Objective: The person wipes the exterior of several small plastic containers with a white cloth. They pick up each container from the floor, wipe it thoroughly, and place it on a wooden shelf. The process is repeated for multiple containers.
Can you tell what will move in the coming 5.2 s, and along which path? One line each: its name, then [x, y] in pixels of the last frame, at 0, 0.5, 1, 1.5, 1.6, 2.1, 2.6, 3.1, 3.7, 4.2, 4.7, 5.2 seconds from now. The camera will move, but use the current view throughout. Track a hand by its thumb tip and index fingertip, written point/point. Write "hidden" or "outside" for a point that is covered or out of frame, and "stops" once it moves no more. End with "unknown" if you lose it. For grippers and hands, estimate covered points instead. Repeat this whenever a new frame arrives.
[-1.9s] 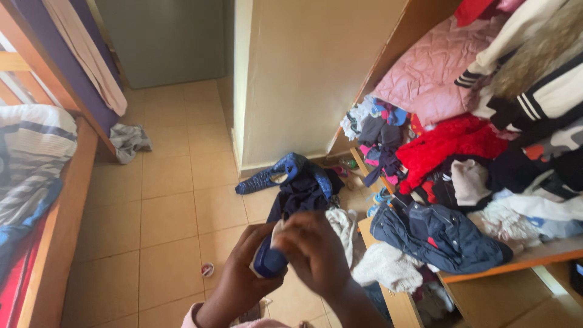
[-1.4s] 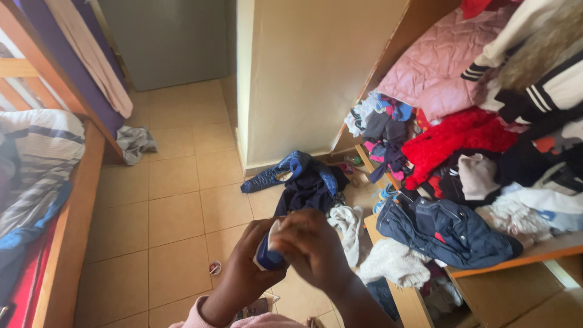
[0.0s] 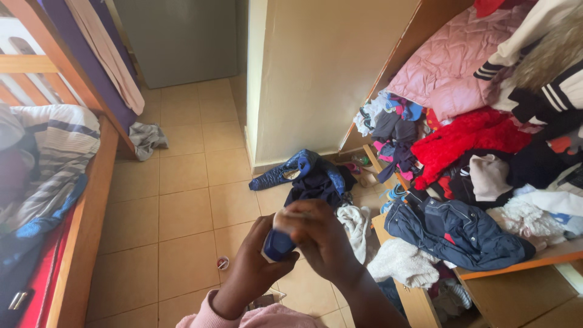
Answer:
small plastic jar with dark blue lid: [277, 244] [271, 236] [272, 232] [264, 205] [260, 212] [261, 225] [281, 238] [333, 231] [393, 244] [418, 261] [426, 259] [431, 260]
small white wiping cloth: [281, 220] [283, 227] [284, 217] [279, 210] [276, 211] [278, 226] [300, 233] [345, 237] [410, 251] [401, 298] [428, 289] [439, 285]
left hand: [294, 259]/[286, 216] [296, 251]/[285, 207] [294, 247]/[281, 206] [241, 206]/[272, 199] [253, 212]/[272, 199] [239, 214]/[258, 205] [257, 217]/[275, 210] [320, 231]/[338, 227] [398, 270]/[389, 227] [433, 296]/[434, 235] [443, 291]/[442, 232] [446, 290]/[446, 228]
right hand: [287, 241]/[278, 225] [299, 249]/[280, 237] [300, 240]/[282, 232] [281, 245]/[264, 230] [289, 234]/[277, 212] [284, 233]/[279, 203] [306, 245]/[301, 216] [342, 262]/[346, 237] [420, 287]/[421, 240] [411, 258]/[389, 250] [442, 252]/[415, 245] [452, 250]/[424, 246]

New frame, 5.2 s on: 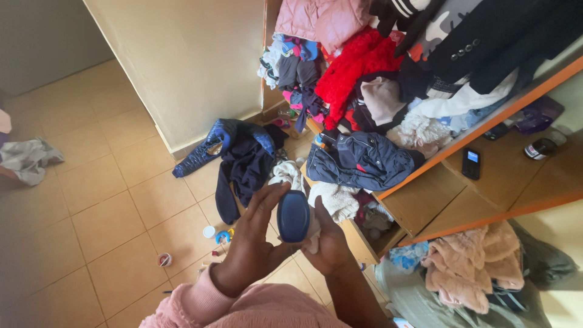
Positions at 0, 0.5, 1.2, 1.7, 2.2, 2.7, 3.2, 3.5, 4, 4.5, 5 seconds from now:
small plastic jar with dark blue lid: [293, 217] [280, 218] [279, 220] [243, 204] [254, 217] [263, 223] [241, 230] [237, 226] [230, 226] [240, 237] [224, 247]
small white wiping cloth: [312, 235] [302, 235] [298, 234] [258, 233] [268, 215] [283, 212] [253, 212] [242, 211] [236, 217] [248, 209] [228, 231]
left hand: [305, 244]/[286, 187] [292, 243]/[268, 190] [293, 244]/[263, 192] [265, 232]/[236, 182] [258, 238]/[251, 199] [243, 225]/[254, 206] [214, 224]/[243, 210] [245, 237]/[245, 206] [255, 243]/[236, 200] [257, 251]/[240, 206] [248, 254]/[230, 212]
right hand: [323, 197]/[295, 202] [307, 200]/[287, 198] [300, 201]/[282, 202] [275, 242]/[274, 205] [272, 234]/[275, 196] [292, 219]/[279, 193] [263, 219]/[256, 191] [257, 225]/[248, 206] [260, 233]/[239, 226] [261, 232]/[240, 219] [248, 244]/[221, 237]

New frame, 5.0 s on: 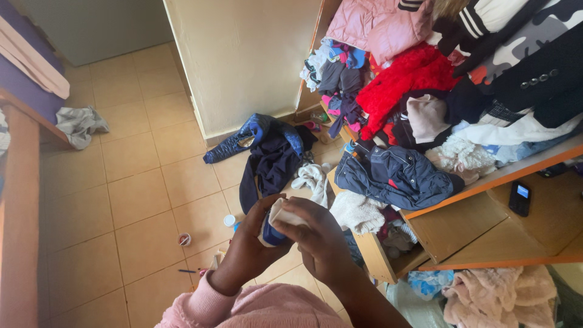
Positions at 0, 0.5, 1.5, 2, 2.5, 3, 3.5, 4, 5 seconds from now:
small plastic jar with dark blue lid: [272, 231] [261, 228] [236, 231] [229, 231] [225, 229] [217, 243] [213, 241] [215, 241] [196, 223]
small white wiping cloth: [284, 214] [268, 208] [238, 214] [233, 218] [215, 236] [203, 231] [203, 222] [207, 221] [187, 250]
left hand: [294, 242]/[282, 198] [270, 239]/[258, 197] [248, 237]/[224, 201] [244, 233]/[217, 201] [241, 238]/[224, 201] [240, 241]/[218, 206] [232, 239]/[207, 206] [233, 239]/[207, 207] [220, 233]/[190, 203]
right hand: [299, 230]/[280, 218] [281, 228]/[265, 215] [254, 233]/[233, 218] [248, 231]/[229, 221] [229, 253]/[210, 250] [216, 244]/[208, 233] [219, 236]/[204, 221] [223, 239]/[208, 222] [204, 265]/[186, 248]

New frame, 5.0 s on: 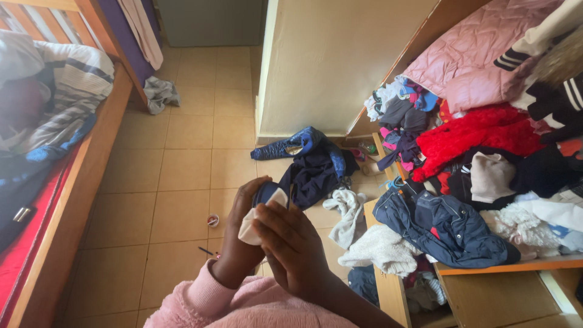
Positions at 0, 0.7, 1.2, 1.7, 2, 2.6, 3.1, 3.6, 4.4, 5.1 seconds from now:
small plastic jar with dark blue lid: [265, 200] [257, 202] [257, 204] [264, 208] [285, 195] [359, 203] [413, 213] [406, 212] [376, 201] [370, 195]
small white wiping cloth: [258, 220] [274, 211] [276, 207] [271, 189] [300, 193] [362, 211] [418, 224] [422, 218] [396, 199] [365, 203]
left hand: [283, 216]/[266, 181] [257, 206]/[260, 189] [240, 190]/[255, 179] [255, 186]/[281, 182] [275, 182]/[296, 172] [346, 187]/[367, 188] [397, 194]/[419, 199] [391, 191]/[414, 198] [363, 180]/[385, 186] [354, 178]/[374, 190]
right hand: [267, 238]/[259, 217] [280, 233]/[281, 202] [282, 219]/[286, 187] [273, 216]/[273, 189] [303, 210]/[306, 184] [363, 237]/[366, 211] [418, 252]/[422, 227] [424, 241]/[427, 217] [395, 221]/[405, 197] [377, 229]/[374, 205]

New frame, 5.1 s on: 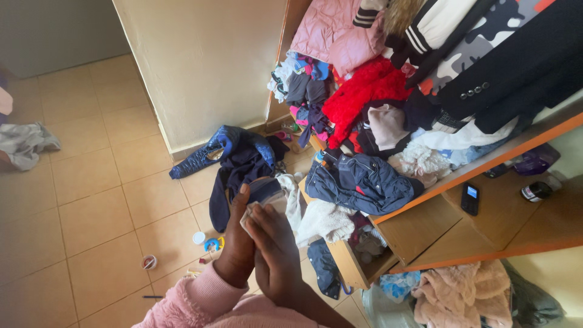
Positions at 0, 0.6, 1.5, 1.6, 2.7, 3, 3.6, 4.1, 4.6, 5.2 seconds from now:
small plastic jar with dark blue lid: [265, 198] [271, 212] [266, 216] [267, 213] [268, 216] [267, 216] [267, 211] [269, 217] [270, 223] [267, 219]
small white wiping cloth: [250, 216] [287, 216] [277, 215] [280, 212] [281, 207] [279, 207] [277, 216] [284, 211] [280, 208] [268, 222]
left hand: [243, 187]/[268, 191] [254, 201]/[272, 192] [248, 197]/[273, 195] [246, 199]/[272, 194] [247, 201]/[269, 191] [249, 202]/[270, 190] [250, 203]/[269, 190] [258, 210]/[271, 191] [282, 239]/[278, 194] [282, 232]/[264, 198]
right hand: [269, 238]/[259, 215] [296, 214]/[291, 189] [287, 221]/[286, 192] [287, 216]/[286, 188] [286, 217]/[278, 204] [286, 219]/[279, 205] [284, 228]/[274, 214] [292, 223]/[284, 207] [292, 227]/[277, 215] [276, 231]/[268, 221]

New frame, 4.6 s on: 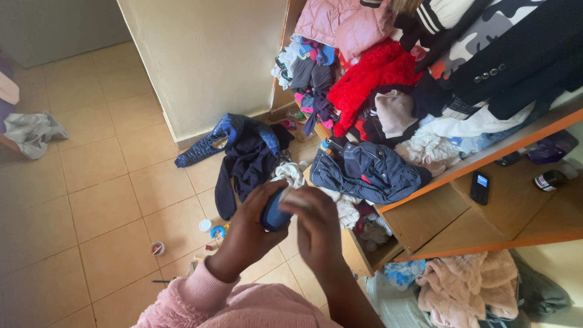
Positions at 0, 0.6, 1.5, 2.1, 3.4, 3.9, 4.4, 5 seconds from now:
small white wiping cloth: [286, 196] [273, 209] [286, 191] [283, 191] [279, 205] [291, 194] [278, 200] [279, 201]
left hand: [287, 227]/[284, 182] [287, 220]/[270, 185] [276, 225]/[273, 187] stops
right hand: [298, 214]/[283, 203] [282, 218]/[273, 208] [285, 209]/[278, 197] [286, 205]/[279, 194] [289, 218]/[278, 205] [291, 212]/[283, 200] [289, 213]/[278, 203] [285, 219]/[276, 208]

